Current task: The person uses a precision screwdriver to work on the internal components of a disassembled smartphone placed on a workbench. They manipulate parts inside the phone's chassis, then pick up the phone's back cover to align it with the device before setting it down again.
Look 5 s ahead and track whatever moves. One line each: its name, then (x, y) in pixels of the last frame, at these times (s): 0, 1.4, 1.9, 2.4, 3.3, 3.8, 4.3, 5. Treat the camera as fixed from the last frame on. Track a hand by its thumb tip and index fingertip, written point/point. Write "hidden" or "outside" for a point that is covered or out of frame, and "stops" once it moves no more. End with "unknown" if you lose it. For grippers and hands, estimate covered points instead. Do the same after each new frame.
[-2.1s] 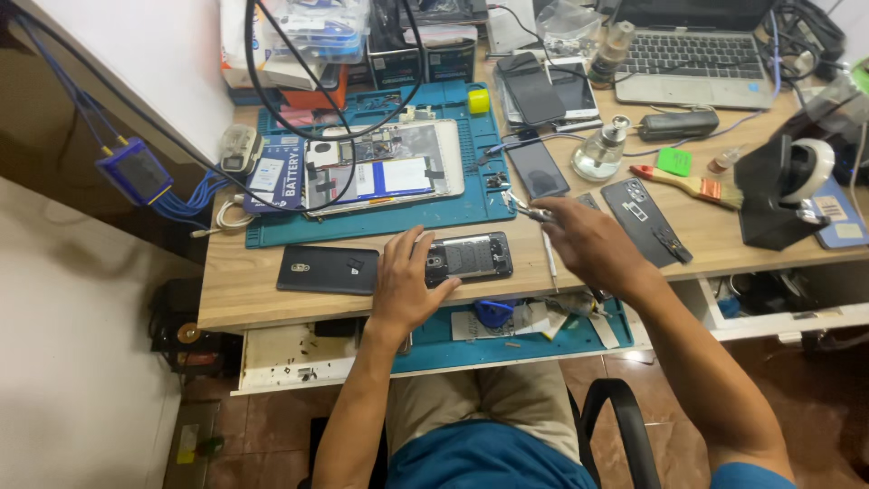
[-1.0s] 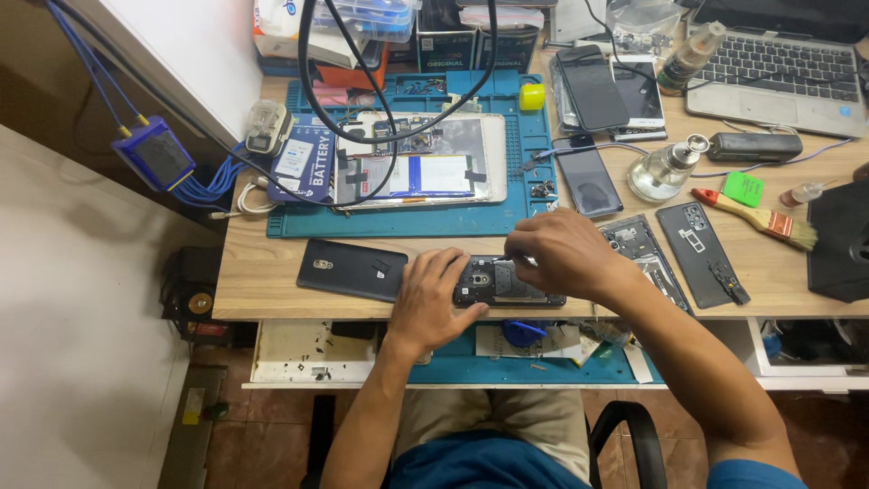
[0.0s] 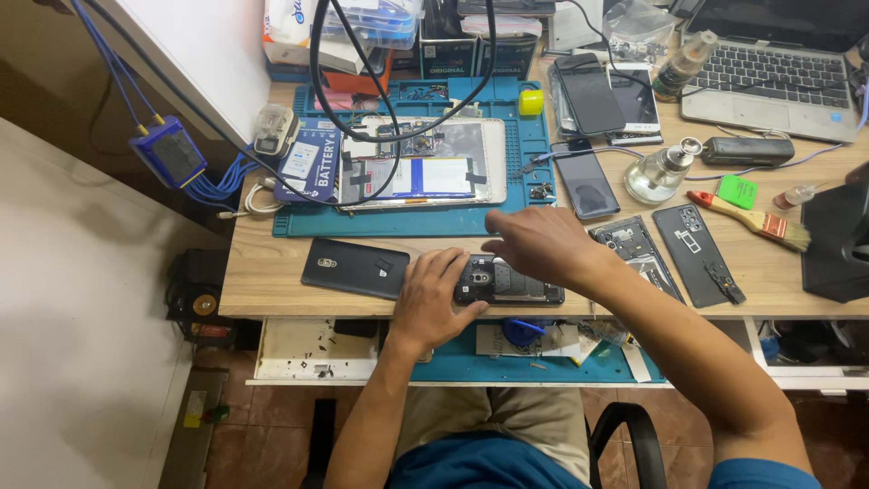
left hand: (485, 306)/(467, 256) (486, 307)/(467, 256) (486, 306)/(467, 256) (484, 306)/(466, 255) (485, 306)/(466, 256) (485, 305)/(466, 256) (484, 306)/(449, 238) (484, 306)/(449, 241)
right hand: (504, 243)/(495, 231) (500, 248)/(494, 223) (506, 248)/(495, 234) (497, 250)/(496, 250) (493, 241)/(496, 244) (494, 244)/(497, 245) (487, 243)/(485, 231) (485, 250)/(473, 219)

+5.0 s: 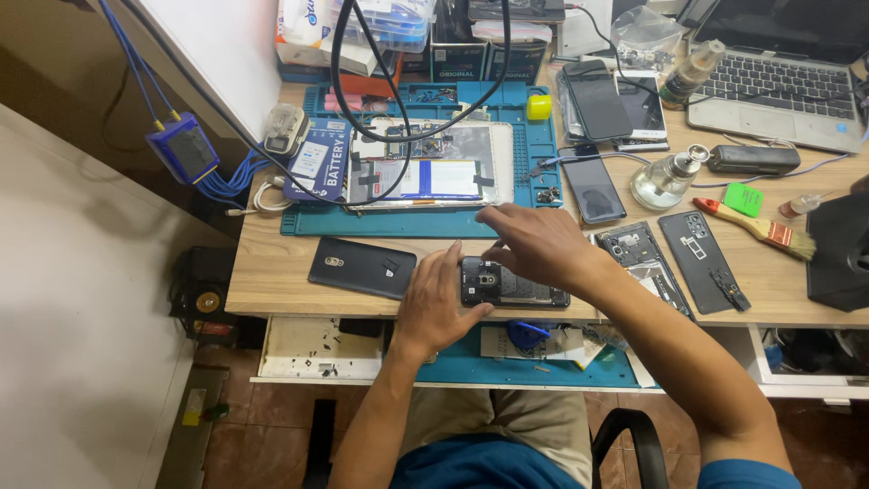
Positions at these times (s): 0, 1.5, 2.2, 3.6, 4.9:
precision screwdriver: (496, 246) (476, 251) (471, 247) hidden (479, 261)
right hand: (494, 251)/(482, 220) (482, 250)/(475, 249) (476, 246)/(467, 242) (478, 249)/(456, 229) (487, 263)/(483, 260)

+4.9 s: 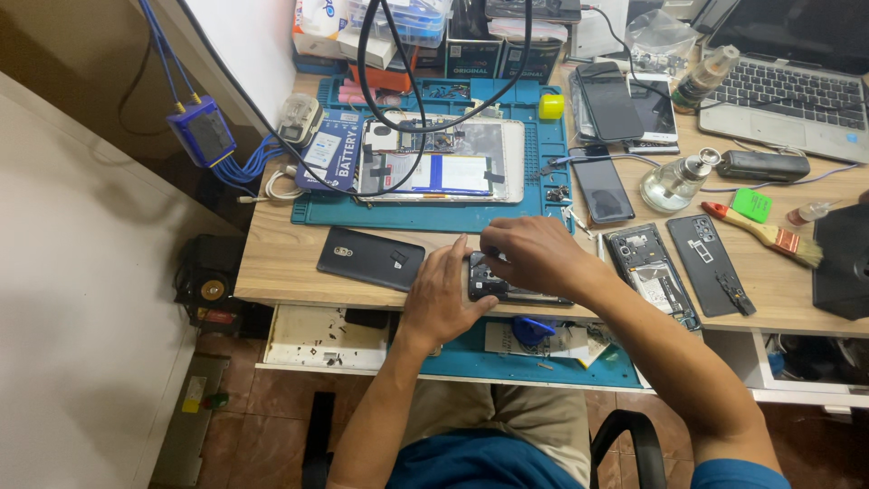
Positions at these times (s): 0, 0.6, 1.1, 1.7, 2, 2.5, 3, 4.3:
left hand: (493, 297)/(464, 235) (494, 298)/(466, 237) (491, 300)/(472, 252) (495, 299)/(472, 250) (493, 300)/(472, 247) (493, 299)/(468, 240) stops
right hand: (496, 256)/(492, 253) (486, 257)/(474, 242) (474, 257)/(459, 244) (481, 252)/(466, 242) (477, 255)/(465, 236) (481, 253)/(463, 237) (485, 251)/(470, 236) (494, 253)/(459, 222)

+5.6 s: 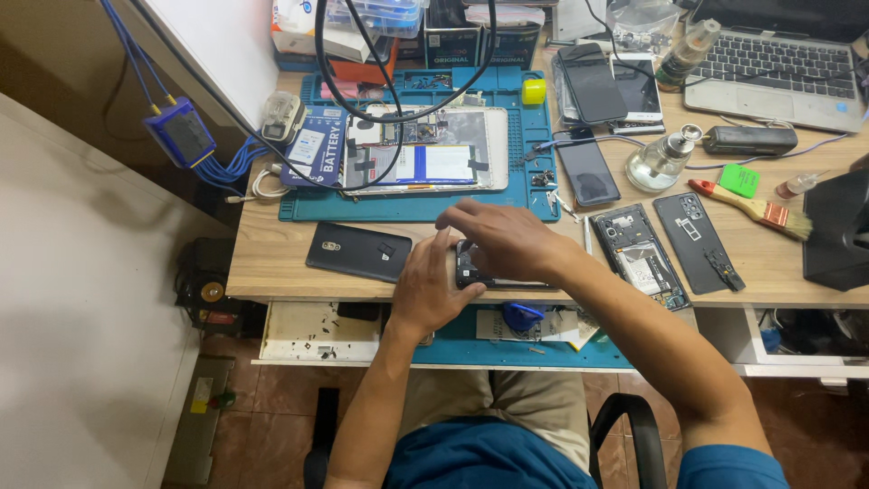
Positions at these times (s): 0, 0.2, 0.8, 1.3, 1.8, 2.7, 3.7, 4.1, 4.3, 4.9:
precision screwdriver: (466, 243) (467, 241) (477, 241) (476, 239) (484, 232) (489, 254) hidden hidden hidden hidden
left hand: (480, 287)/(451, 227) (479, 287)/(450, 226) (481, 287)/(448, 224) (454, 255)/(449, 258) (449, 254)/(447, 256) (434, 254)/(438, 257) (376, 254)/(376, 252) (372, 260)/(376, 257) (393, 262)/(397, 250) (463, 293)/(459, 279)
right hand: (472, 253)/(448, 226) (473, 239)/(450, 223) (480, 245)/(475, 241) (481, 236)/(479, 236) (490, 230)/(486, 224) (477, 256)/(482, 254) (462, 259)/(440, 240) (462, 259)/(443, 234) (458, 258)/(437, 237) (458, 259)/(449, 239)

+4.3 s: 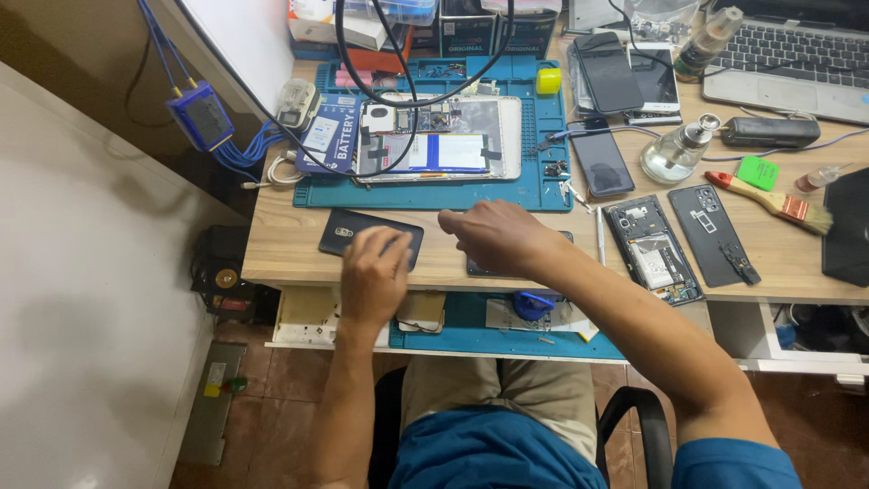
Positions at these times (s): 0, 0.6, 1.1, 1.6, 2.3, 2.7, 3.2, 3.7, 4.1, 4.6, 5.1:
precision screwdriver: hidden hidden (472, 250) (475, 248) (474, 251) (479, 243) (504, 249) hidden hidden hidden hidden
left hand: (406, 249)/(410, 237) (475, 281)/(471, 267) (474, 275)/(471, 267) (471, 274)/(472, 264) (463, 269)/(464, 259) (464, 264)/(462, 251) (447, 255)/(448, 245) (391, 241)/(386, 252) (387, 245)/(393, 238) (403, 253)/(406, 233) (426, 261)/(429, 248)
right hand: (471, 245)/(451, 224) (471, 246)/(463, 226) (479, 238)/(466, 220) (484, 243)/(461, 222) (485, 249)/(462, 226) (492, 243)/(478, 233) (501, 252)/(502, 251) (494, 258)/(490, 258) (487, 257)/(477, 252) (490, 256)/(466, 238) (489, 260)/(470, 234)

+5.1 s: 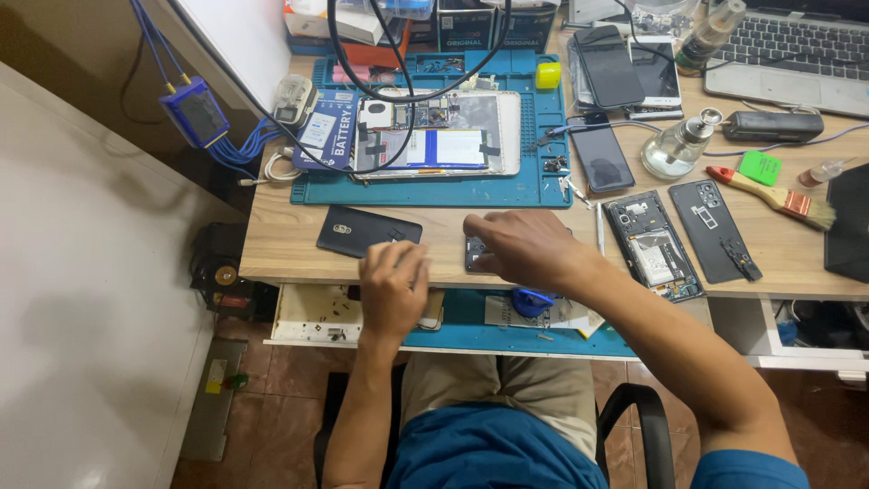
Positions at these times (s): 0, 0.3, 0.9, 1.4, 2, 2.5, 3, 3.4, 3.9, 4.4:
left hand: (422, 259)/(426, 246) (469, 277)/(471, 267) stops
right hand: (486, 258)/(467, 231) (488, 247)/(473, 229) (493, 262)/(465, 236) (490, 261)/(464, 233) (495, 255)/(490, 248) (486, 260)/(493, 258) (485, 261)/(478, 258) (474, 263)/(457, 240) stops

